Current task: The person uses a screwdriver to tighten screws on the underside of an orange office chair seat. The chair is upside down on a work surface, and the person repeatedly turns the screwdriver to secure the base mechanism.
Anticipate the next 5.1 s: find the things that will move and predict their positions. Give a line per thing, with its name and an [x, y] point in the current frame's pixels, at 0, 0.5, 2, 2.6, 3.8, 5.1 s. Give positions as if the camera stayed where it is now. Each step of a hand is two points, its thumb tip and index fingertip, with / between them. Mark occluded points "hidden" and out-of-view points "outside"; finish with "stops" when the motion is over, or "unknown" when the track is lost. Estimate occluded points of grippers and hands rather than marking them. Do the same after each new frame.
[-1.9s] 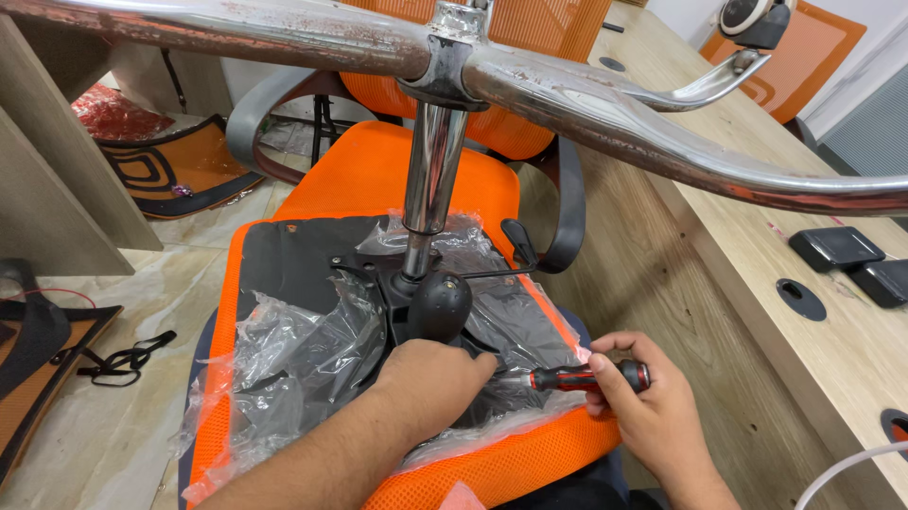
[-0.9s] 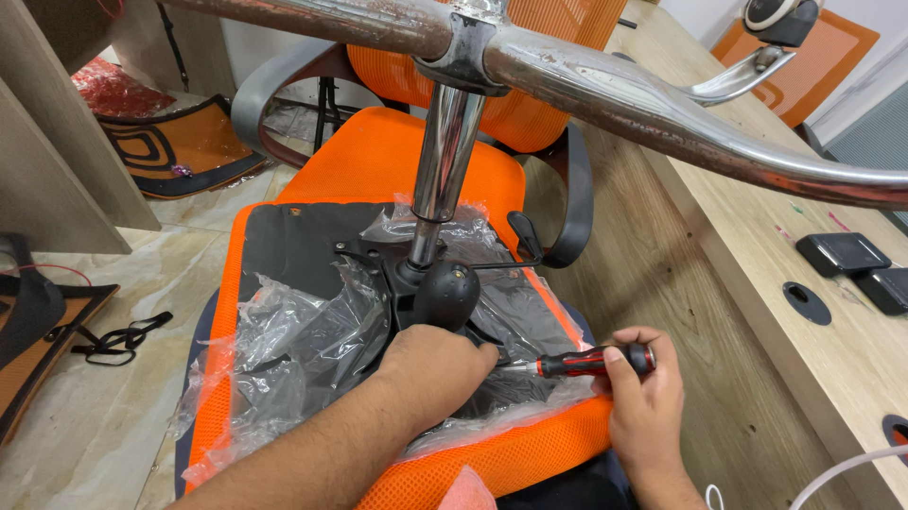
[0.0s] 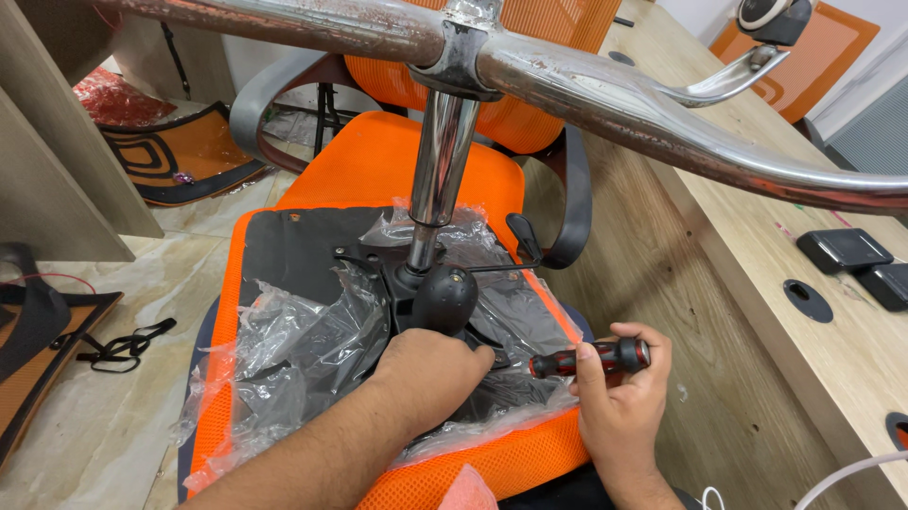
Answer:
red and black screwdriver: [572, 361] [571, 360] [571, 344] [556, 327] [563, 334] [563, 342]
right hand: [585, 352]/[618, 327] [580, 352]/[619, 324] [592, 335]/[610, 303] [605, 262]/[602, 282] [619, 310]/[602, 296] [600, 299]/[595, 301]

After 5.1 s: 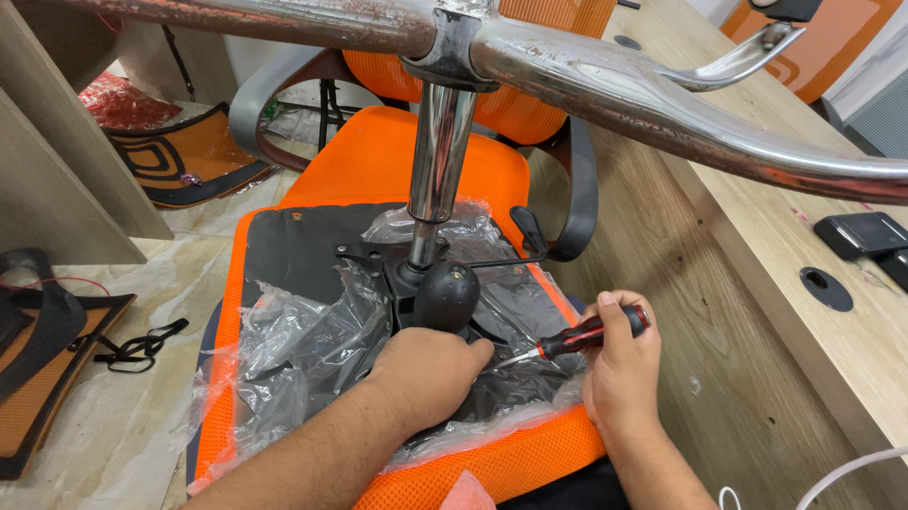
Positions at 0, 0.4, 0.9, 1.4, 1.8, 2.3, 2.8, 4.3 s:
red and black screwdriver: [572, 340] [565, 332] [565, 337] [565, 330] [561, 324] [560, 321] [557, 317] [565, 327]
left hand: [456, 376]/[470, 364] [457, 376]/[469, 364] [458, 374]/[471, 361] [474, 383]/[469, 363] [468, 373]/[470, 362] [478, 385]/[469, 365] stops
right hand: [609, 296]/[604, 298] [591, 310]/[593, 291] [585, 309]/[588, 297] [571, 316]/[584, 301] [573, 315]/[582, 284] [569, 318]/[577, 287] [562, 326]/[568, 287] [577, 309]/[577, 288]

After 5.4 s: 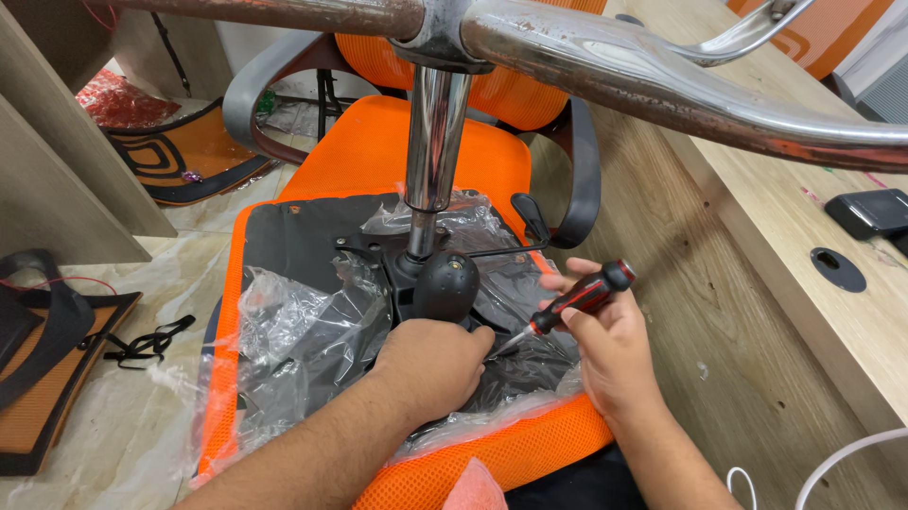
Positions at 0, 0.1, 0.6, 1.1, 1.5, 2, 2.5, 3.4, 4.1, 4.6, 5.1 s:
red and black screwdriver: [565, 307] [564, 316] [570, 326] [568, 318] [564, 312] [564, 308] [566, 311] [568, 324] [563, 305] stops
right hand: [563, 310]/[576, 271] [551, 315]/[568, 276] [550, 314]/[574, 282] [559, 293]/[569, 278] [559, 297]/[572, 276] [565, 289]/[572, 269] [567, 290]/[569, 274] [560, 309]/[574, 282] [567, 295]/[572, 272] [574, 292]/[574, 266] [565, 311]/[577, 270]

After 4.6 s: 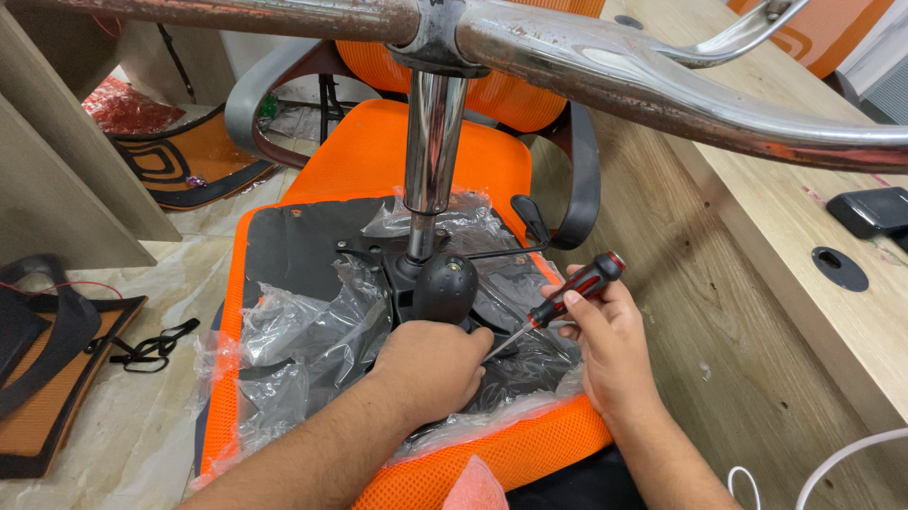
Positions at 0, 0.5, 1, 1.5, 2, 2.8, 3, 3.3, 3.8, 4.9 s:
red and black screwdriver: [559, 300] [555, 306] [560, 311] [555, 316] [559, 310] [570, 327] [555, 310] [570, 323] [568, 320] [554, 320]
right hand: [572, 295]/[572, 270] [564, 314]/[575, 273] [565, 310]/[576, 276] [557, 326]/[573, 283] [561, 323]/[573, 279] [561, 312]/[579, 277] [561, 325]/[575, 277] [570, 300]/[580, 273] [563, 306]/[577, 276] [552, 334]/[577, 282]

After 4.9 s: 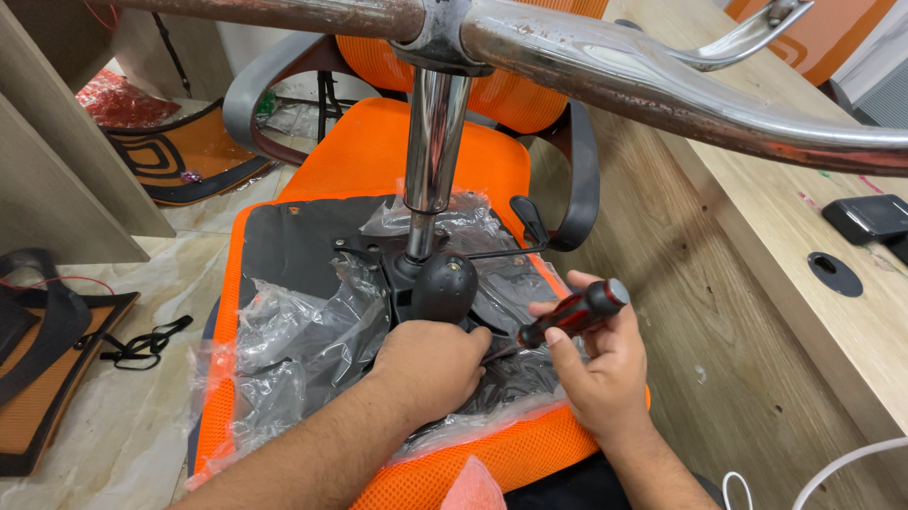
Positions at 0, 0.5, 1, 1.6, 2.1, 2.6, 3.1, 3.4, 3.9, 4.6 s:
right hand: [553, 334]/[578, 283] [546, 348]/[577, 287] [532, 339]/[553, 298] [551, 312]/[560, 286] [553, 313]/[562, 288] [560, 318]/[564, 275] [568, 328]/[570, 273] [551, 308]/[562, 281] [567, 313]/[572, 278] [586, 305]/[571, 286]

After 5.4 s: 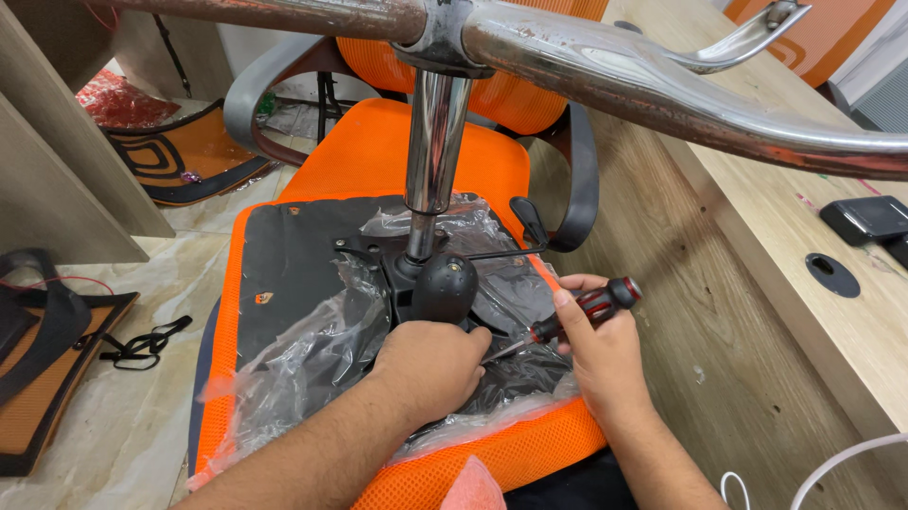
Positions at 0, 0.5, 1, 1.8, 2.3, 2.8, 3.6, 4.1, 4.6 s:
red and black screwdriver: [565, 319] [563, 310] [564, 313] [555, 301] [562, 330] [558, 318] [557, 313] [551, 306] [550, 302]
right hand: [562, 299]/[564, 288] [556, 299]/[562, 286] [561, 290]/[555, 284] [560, 308]/[562, 271] [544, 315]/[556, 292] [547, 314]/[561, 285] [559, 313]/[561, 283] stops

